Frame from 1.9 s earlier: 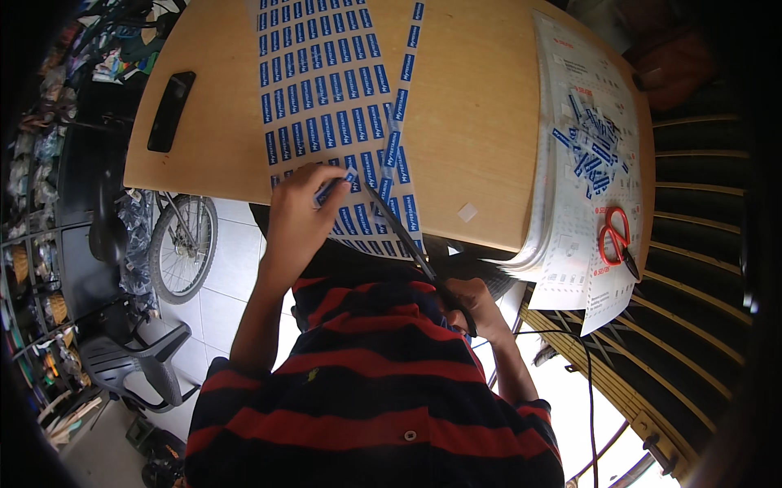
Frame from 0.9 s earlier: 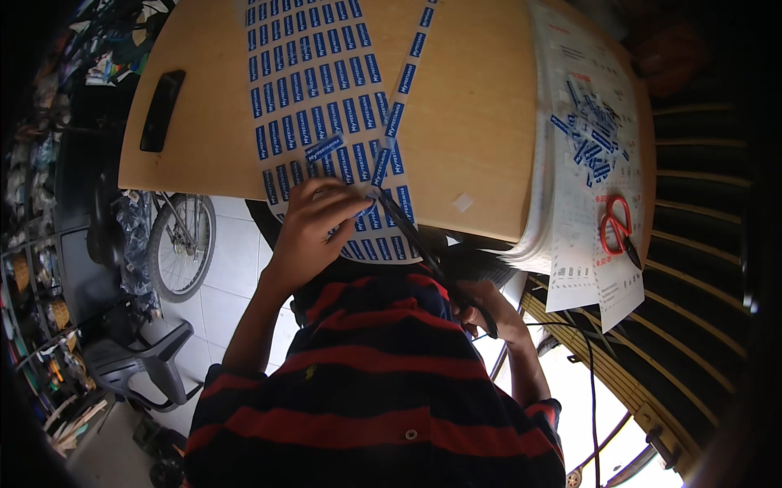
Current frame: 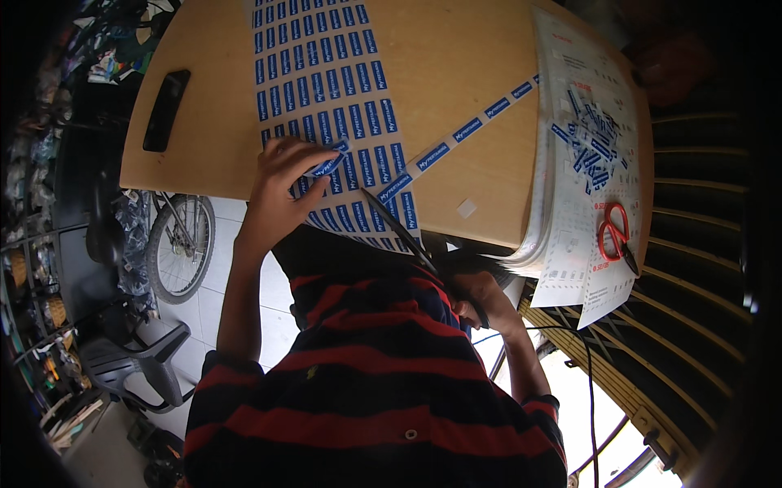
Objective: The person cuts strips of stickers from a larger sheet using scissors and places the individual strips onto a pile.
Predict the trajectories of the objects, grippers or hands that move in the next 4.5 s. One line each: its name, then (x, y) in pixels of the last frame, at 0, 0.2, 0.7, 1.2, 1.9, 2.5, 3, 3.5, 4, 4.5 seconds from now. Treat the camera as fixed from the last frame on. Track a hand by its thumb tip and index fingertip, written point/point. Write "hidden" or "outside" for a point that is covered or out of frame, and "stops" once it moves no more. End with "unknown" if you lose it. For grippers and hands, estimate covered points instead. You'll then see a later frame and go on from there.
large black scissors: (430, 265) (442, 265) (462, 256) (478, 255) (472, 255) (461, 244) (485, 257) (479, 270) (464, 252) (462, 248)
strip of blue stickers: (467, 131) (467, 131) (469, 130) (467, 131) (473, 134) (482, 126) (482, 126) (478, 130) (472, 132) (478, 142)
left hand: (323, 183)/(333, 158) (319, 179)/(331, 145) (391, 194)/(401, 179) (389, 186)/(396, 178) (397, 188)/(401, 181) (379, 188)/(380, 176) (387, 168)/(391, 151) (413, 174)/(429, 155) (393, 186)/(408, 172) (398, 189)/(411, 180)
right hand: (455, 310)/(459, 307) (468, 318)/(465, 312) (489, 311)/(482, 310) (512, 307)/(502, 313) (503, 306)/(496, 314) (484, 295)/(485, 298) (510, 318)/(491, 312) (501, 328)/(485, 325) (495, 306)/(478, 307) (491, 298)/(480, 303)

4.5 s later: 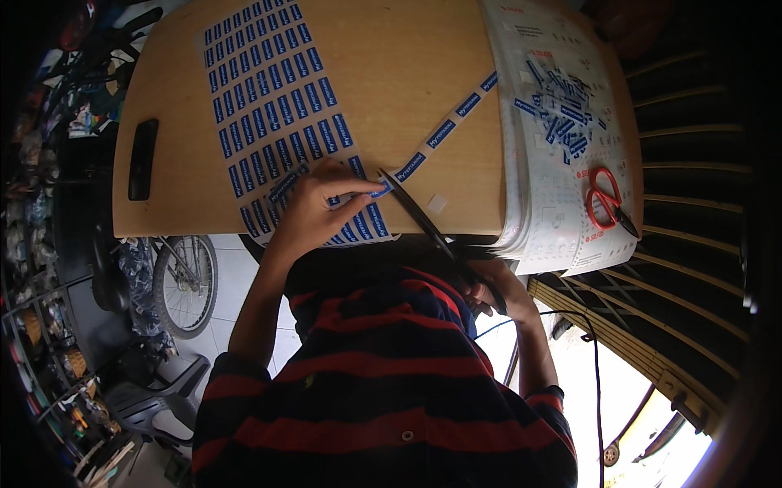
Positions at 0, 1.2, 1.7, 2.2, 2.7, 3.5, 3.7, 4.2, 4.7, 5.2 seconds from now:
large black scissors: (444, 244) (478, 242) (473, 231) (467, 231) (493, 241) (484, 241) (489, 245) (497, 235) (487, 215) (484, 222)
large sheet of blue stickers: (277, 120) (277, 120) (277, 120) (277, 120) (278, 116) (315, 91) (317, 67) stops
strip of blue stickers: (439, 134) (452, 121) (456, 141) (465, 122) (465, 122) (465, 122) (465, 122) (467, 126) (465, 130) (479, 122)
small bunch of cut blue stickers: (285, 187) (285, 187) (285, 187) (285, 182) (286, 179) (313, 88) stops
left hand: (367, 197)/(378, 185) (399, 169)/(415, 156) (400, 185)/(415, 174) (294, 188)/(301, 161) (292, 186)/(295, 162) (326, 100)/(332, 79) (401, 138)/(405, 118) (434, 149)/(437, 140) (436, 151)/(438, 143) (430, 132)/(440, 128)
right hand: (478, 290)/(473, 296) (513, 294)/(498, 295) (500, 277)/(493, 279) (498, 286)/(495, 284) (515, 296)/(508, 296) (507, 299)/(500, 300) (510, 300)/(501, 299) (523, 284)/(512, 292) (514, 260)/(500, 272) (512, 274)/(496, 281)

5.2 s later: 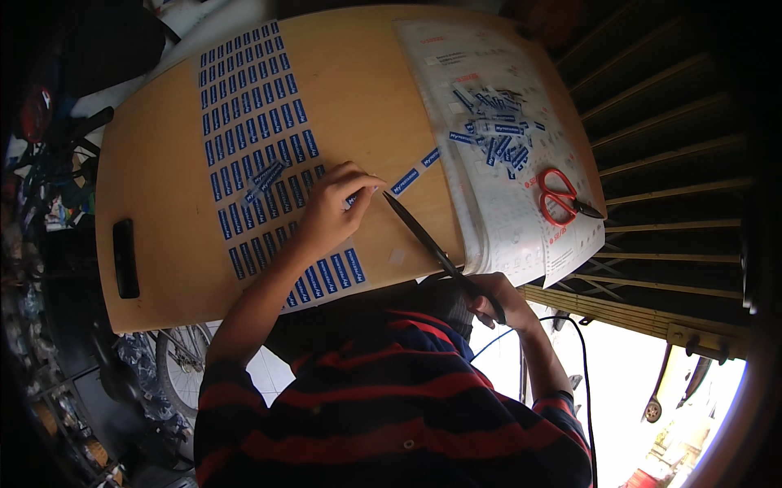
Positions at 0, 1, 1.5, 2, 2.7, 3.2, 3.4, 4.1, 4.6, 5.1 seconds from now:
large black scissors: (445, 260) (460, 248) (451, 252) (474, 251) (480, 265) (477, 268) (477, 267) (474, 267) (468, 266) (463, 263)
thin stack of cut blue stickers: (354, 198) (373, 193) (382, 191) (400, 189) (378, 192) (384, 184) (385, 185) (374, 185) (379, 200) (378, 203)
left hand: (376, 192)/(384, 186) (385, 207)/(390, 200) (389, 201)/(388, 178) (405, 193)/(407, 181) (395, 196)/(411, 181) (392, 197)/(401, 187) (385, 206)/(405, 186) (366, 205)/(380, 178) (370, 206)/(377, 191) (370, 209)/(375, 197)
right hand: (480, 301)/(472, 307) (482, 275)/(485, 296) (469, 278)/(471, 298) (492, 288)/(482, 301) (500, 301)/(490, 314) (496, 301)/(484, 313) (496, 302)/(484, 312) (493, 301)/(482, 313) (486, 299)/(478, 311) (485, 299)/(476, 311)

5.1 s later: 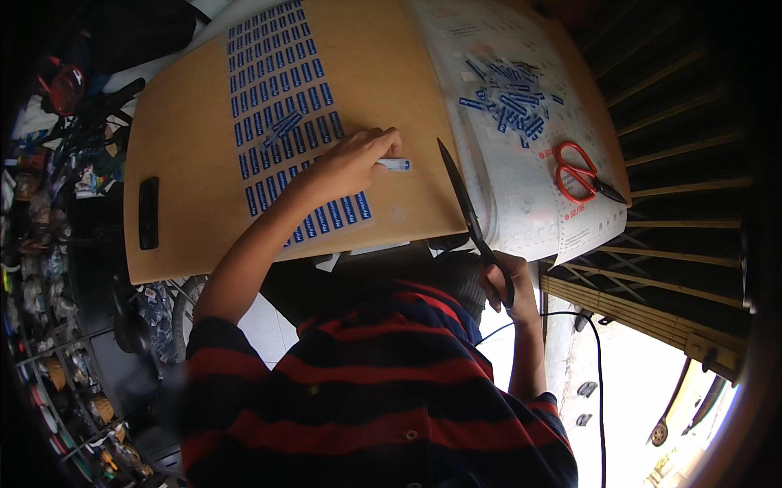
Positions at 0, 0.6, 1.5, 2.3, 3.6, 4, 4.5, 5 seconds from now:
large black scissors: (474, 228) (468, 234) (475, 250) (466, 261) (422, 290) (445, 279) (487, 283) (442, 318)
large sheet of blue stickers: (283, 117) (283, 117) (283, 117) (283, 117) (283, 117) (283, 117) (283, 117) (299, 146)
small bunch of cut blue stickers: (285, 127) (292, 126) (300, 131) (514, 110) hidden hidden hidden hidden
thin stack of cut blue stickers: (393, 163) (298, 131) hidden hidden hidden hidden hidden hidden
cut blue sticker: hidden hidden hidden (304, 137) (355, 225) (349, 239) (496, 115) hidden
left hand: (385, 167)/(389, 157) (297, 140)/(290, 110) (298, 139)/(294, 125) (405, 146)/(406, 125) (352, 258)/(346, 222) (347, 241)/(345, 234) (488, 137)/(486, 108) (364, 252)/(365, 237)
right hand: (492, 266)/(485, 282) (482, 267)/(481, 283) (452, 307)/(470, 283) (450, 319)/(467, 300) (435, 353)/(440, 325) (468, 342)/(457, 320) (495, 345)/(479, 328) (457, 375)/(461, 354)

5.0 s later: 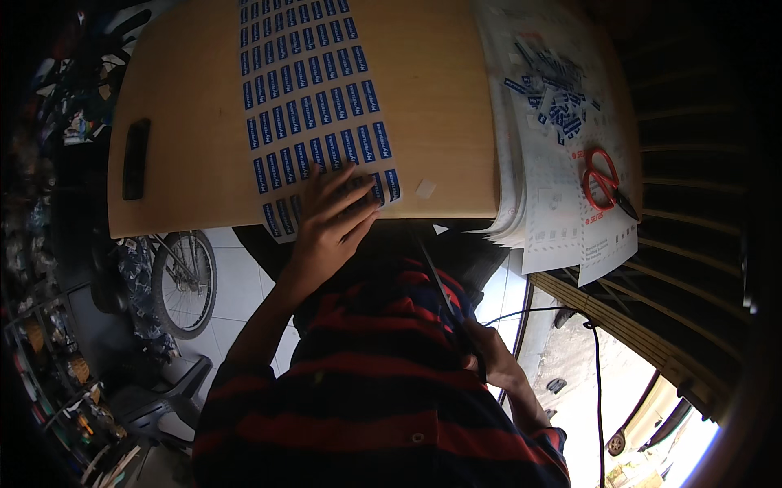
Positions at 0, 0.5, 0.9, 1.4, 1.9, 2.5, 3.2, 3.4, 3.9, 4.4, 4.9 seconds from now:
large black scissors: (447, 303) (434, 286) (429, 276) (425, 272) (425, 265) (419, 237) (410, 210) (406, 201) (401, 174) (393, 155) (384, 122)
large sheet of blue stickers: (310, 98) (281, 119) (277, 119) (278, 120) (278, 127) (277, 122) (268, 115) (290, 111) (288, 110) (283, 106) (279, 100)
left hand: (373, 222)/(377, 206) (392, 223)/(396, 215) (398, 222)/(400, 211) (397, 225)/(402, 210) (398, 238)/(404, 222) (396, 243)/(402, 223) (390, 208)/(385, 177) (384, 149)/(359, 103) (388, 150)/(363, 105) stops
right hand: (460, 367)/(460, 342) (436, 348)/(443, 336) (433, 348)/(435, 333) (426, 340)/(433, 334) (427, 322)/(436, 325) (412, 288)/(418, 280) (407, 258)/(415, 263) (407, 248)/(417, 266) (411, 205)/(425, 242) (405, 165)/(422, 210) (393, 130)/(412, 176)

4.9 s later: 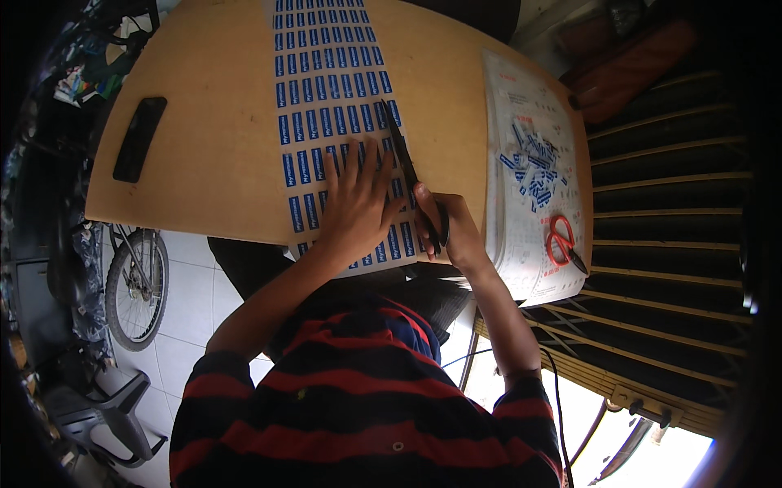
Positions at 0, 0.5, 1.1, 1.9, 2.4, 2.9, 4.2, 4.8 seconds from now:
large black scissors: (409, 174) (399, 149) (393, 131) (389, 155) (384, 118) (375, 88) (387, 14) (499, 213)
large sheet of blue stickers: (338, 132) (336, 128) (333, 124) (329, 136) (327, 131) (327, 126) (327, 116) (351, 136)
strip of blue stickers: hidden hidden hidden hidden hidden hidden (388, 123) (427, 116)
right hand: (420, 184)/(421, 224) (406, 157)/(411, 204) (403, 142)/(405, 186) (397, 165)/(397, 208) (393, 126)/(396, 172) (385, 89)/(390, 139) (379, 5)/(379, 47) (512, 287)/(475, 268)

